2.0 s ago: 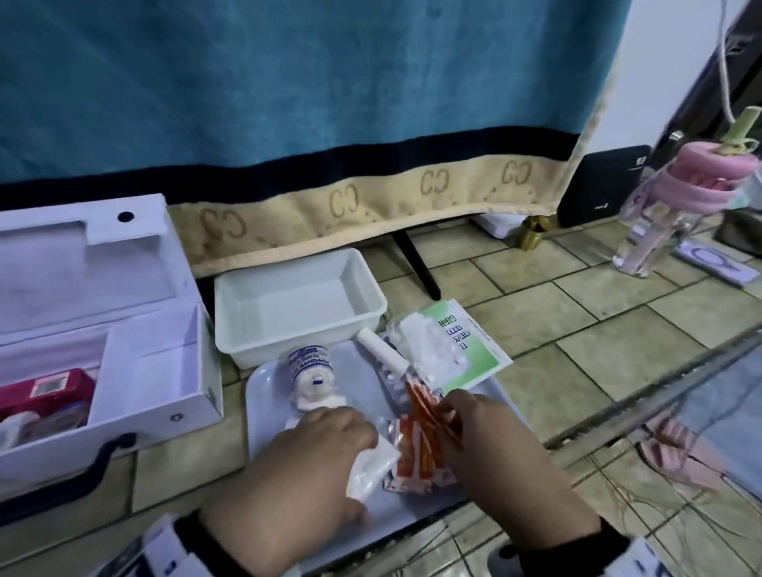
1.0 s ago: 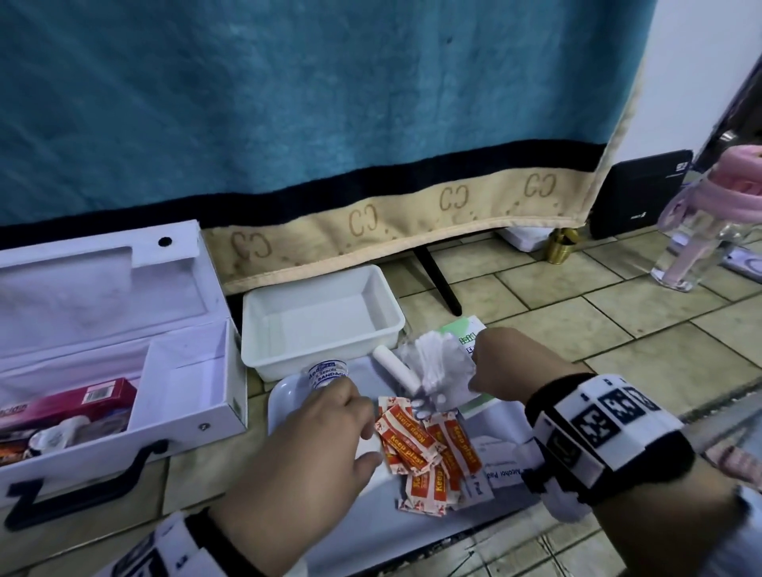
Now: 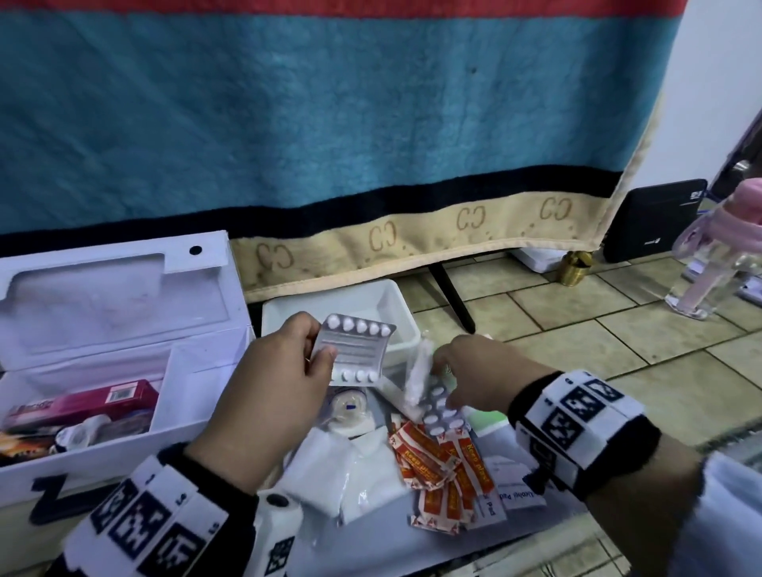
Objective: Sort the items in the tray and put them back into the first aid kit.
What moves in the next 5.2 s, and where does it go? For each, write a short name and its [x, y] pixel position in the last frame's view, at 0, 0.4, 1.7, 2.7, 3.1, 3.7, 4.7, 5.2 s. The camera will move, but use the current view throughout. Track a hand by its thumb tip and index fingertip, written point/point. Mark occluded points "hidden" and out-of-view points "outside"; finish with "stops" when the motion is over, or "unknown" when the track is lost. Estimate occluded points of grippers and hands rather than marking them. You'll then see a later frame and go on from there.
silver blister pack of round tablets: [352, 350] [331, 361] [339, 362] [23, 359] [28, 375] [49, 377] [64, 377] [67, 375]
blister pack of oval tablets: [438, 409] [424, 394] [445, 352] [42, 365] [43, 378] [55, 387] [67, 393] [67, 393]
left hand: [334, 338]/[327, 343] [310, 346]/[300, 355] [317, 351]/[310, 356] outside [1, 373]/outside [13, 372]/[17, 369] [8, 372]/[24, 371] [108, 416]/[120, 400]
right hand: [447, 402]/[433, 375] [431, 409]/[421, 376] [443, 353]/[447, 341] [61, 345]/[48, 347] [67, 354]/[51, 361] [71, 356]/[67, 367] [70, 351]/[63, 352] [200, 307]/[193, 304]

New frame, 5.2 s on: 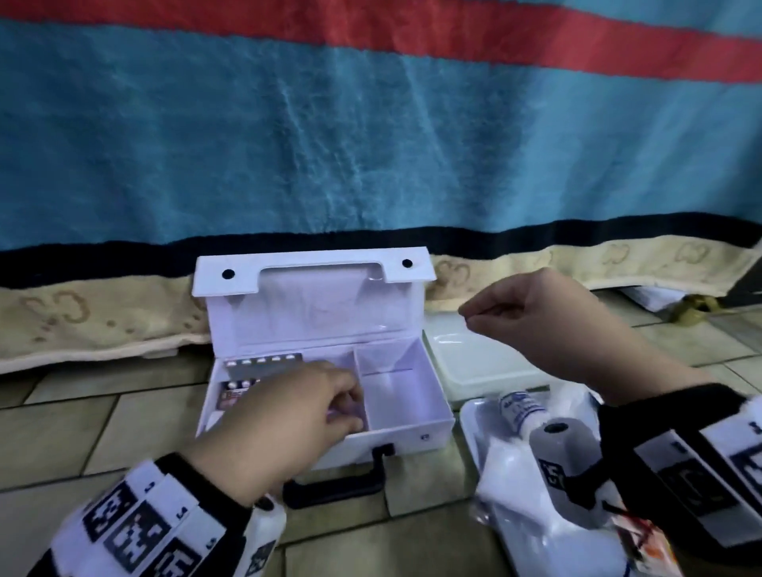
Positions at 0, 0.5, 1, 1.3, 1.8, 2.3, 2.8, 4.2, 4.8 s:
bandage roll with blue label: [524, 413] [528, 413] [517, 395] [411, 385] [403, 407] stops
white gauze pad in clear wrapper: [506, 476] [506, 476] [506, 476] [506, 476] [506, 476] [499, 471] [442, 321] [407, 382] [407, 382]
left hand: [366, 411]/[367, 397] [369, 433]/[382, 434] [380, 442]/[377, 434] [386, 437]/[376, 433] stops
right hand: [465, 319]/[457, 316] [553, 408]/[547, 396] [531, 403]/[533, 380] [443, 382]/[405, 348] [440, 397]/[394, 397] [518, 491]/[479, 428] [452, 319]/[465, 300] [525, 311]/[504, 308] [544, 516]/[509, 441]

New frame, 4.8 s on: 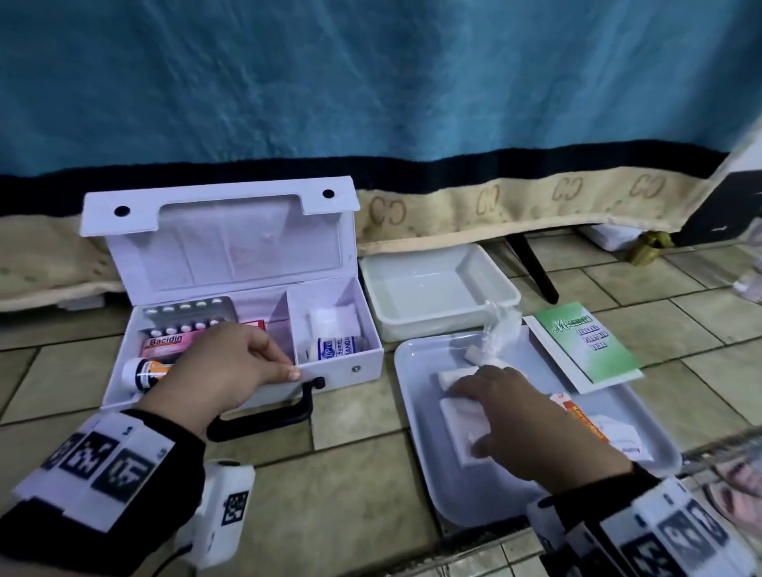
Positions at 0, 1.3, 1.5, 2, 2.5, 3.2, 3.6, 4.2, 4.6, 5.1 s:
white folded dressing packet: [466, 428] [311, 306] [308, 308] [310, 325] [312, 320] [316, 320] [327, 328] stops
clear bag of cotton swabs: [499, 331] [499, 331] [499, 331] [499, 331] [499, 331] [499, 331] [443, 309] [349, 273] [317, 300] [311, 312]
right hand: [463, 443]/[437, 377] [345, 296]/[335, 265] [332, 296]/[316, 276] [330, 323]/[319, 315] [341, 326]/[319, 315] [332, 343]/[306, 327] [485, 333]/[470, 334] [361, 284]/[363, 270] [349, 297]/[331, 299] [336, 319]/[310, 312]

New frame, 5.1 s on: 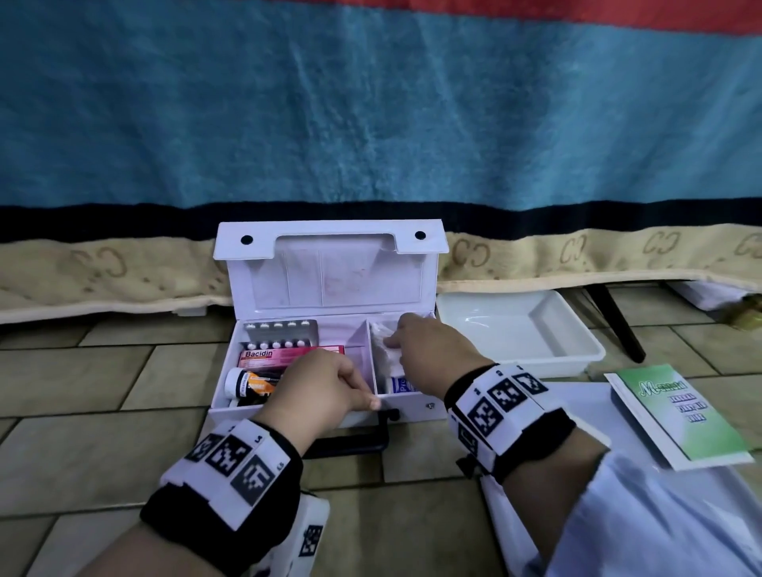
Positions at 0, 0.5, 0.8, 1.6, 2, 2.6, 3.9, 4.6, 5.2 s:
long white gauze roll: [578, 427] [578, 427] [559, 420] [392, 365] stops
short white gauze roll: [535, 432] [535, 432] [535, 432] [527, 430] [523, 429] [416, 351] [390, 359] [402, 360] [411, 361]
left hand: [385, 402]/[372, 400] [384, 405]/[372, 400] [384, 406]/[373, 401] [385, 404]/[372, 399] [384, 402]/[373, 397] [387, 404]/[374, 399] [387, 403]/[367, 396] [474, 411]/[467, 391] [600, 524]/[603, 469]
right hand: [414, 353]/[387, 343] [570, 391]/[569, 383] [579, 434]/[583, 428] [415, 360]/[394, 348] [519, 435]/[521, 416] [426, 351]/[408, 331] [416, 367]/[392, 352] [655, 524]/[660, 490] [693, 414]/[716, 392]

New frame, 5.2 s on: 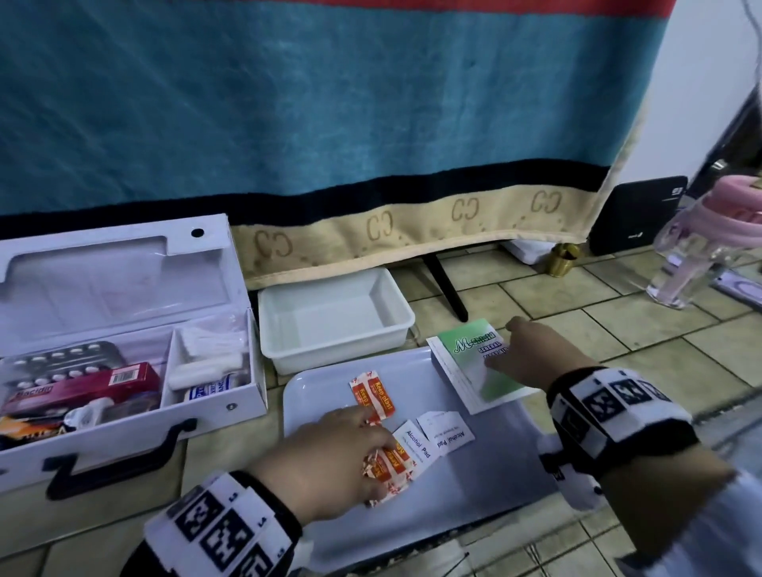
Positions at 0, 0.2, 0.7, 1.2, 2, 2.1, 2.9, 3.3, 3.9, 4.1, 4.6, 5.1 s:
green first aid guide booklet: [483, 358] [477, 367] [406, 306] [210, 277] [54, 194] [34, 191] [60, 266] [60, 294] [69, 293] [64, 290] [16, 299] [16, 299]
white printed checklist card: [455, 376] [451, 384] [366, 352] [173, 321] [38, 328] [34, 328] [31, 360] [27, 360] [19, 327] [23, 323] [4, 241] [105, 189]
white first aid case with black handle: [125, 355] [125, 355] [125, 355] [125, 355] [118, 353] [113, 349] [104, 336] [87, 335] [54, 338] [46, 337] [35, 338] [44, 331]
left hand: [389, 483]/[404, 430] [397, 472]/[404, 425] [339, 339]/[333, 334] [161, 323]/[159, 315] outside outside outside outside outside outside outside [39, 307]/[50, 266]
right hand: [486, 361]/[510, 337] [478, 380]/[499, 360] [411, 316]/[411, 303] [220, 284]/[212, 273] [64, 207]/[30, 193] [46, 208]/[12, 195] [65, 249]/[68, 249] [67, 267]/[56, 269] [90, 274]/[53, 280] [79, 270]/[52, 284] [43, 237]/[35, 226] [140, 189]/[115, 189]

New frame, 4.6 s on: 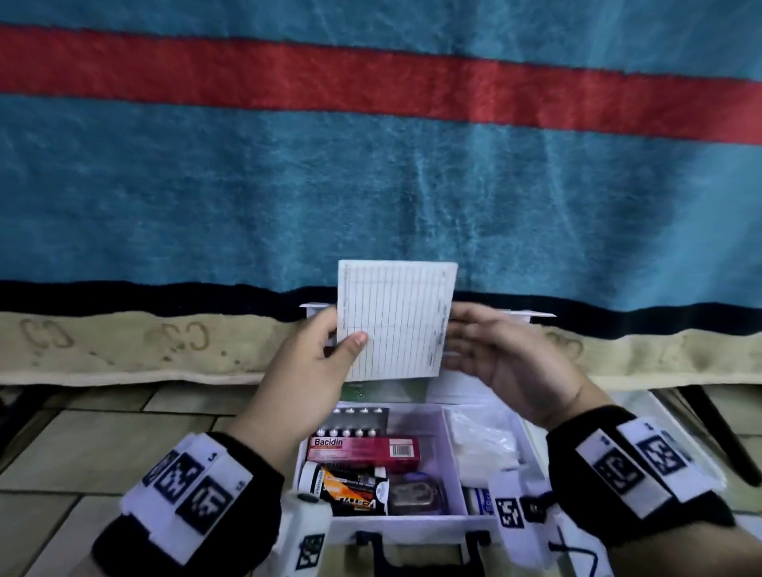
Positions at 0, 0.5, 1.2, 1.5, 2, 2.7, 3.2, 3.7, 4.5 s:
white printed checklist card: [394, 320] [465, 282] [467, 366] stops
bunch of orange adhesive plasters: outside outside outside outside outside outside outside outside [509, 427]
left hand: [366, 330]/[381, 314] [386, 379]/[395, 339] [378, 380]/[394, 341] [377, 384]/[392, 339] [376, 388]/[393, 335] [432, 374]/[435, 327] [476, 510]/[482, 514] [471, 497]/[484, 509] [379, 525]/[360, 518]
right hand: [450, 332]/[427, 314] [488, 285]/[485, 287] [491, 325]/[472, 341] [494, 326]/[477, 333] [498, 320]/[483, 329] [612, 348]/[597, 352] outside outside [534, 433]/[528, 444]

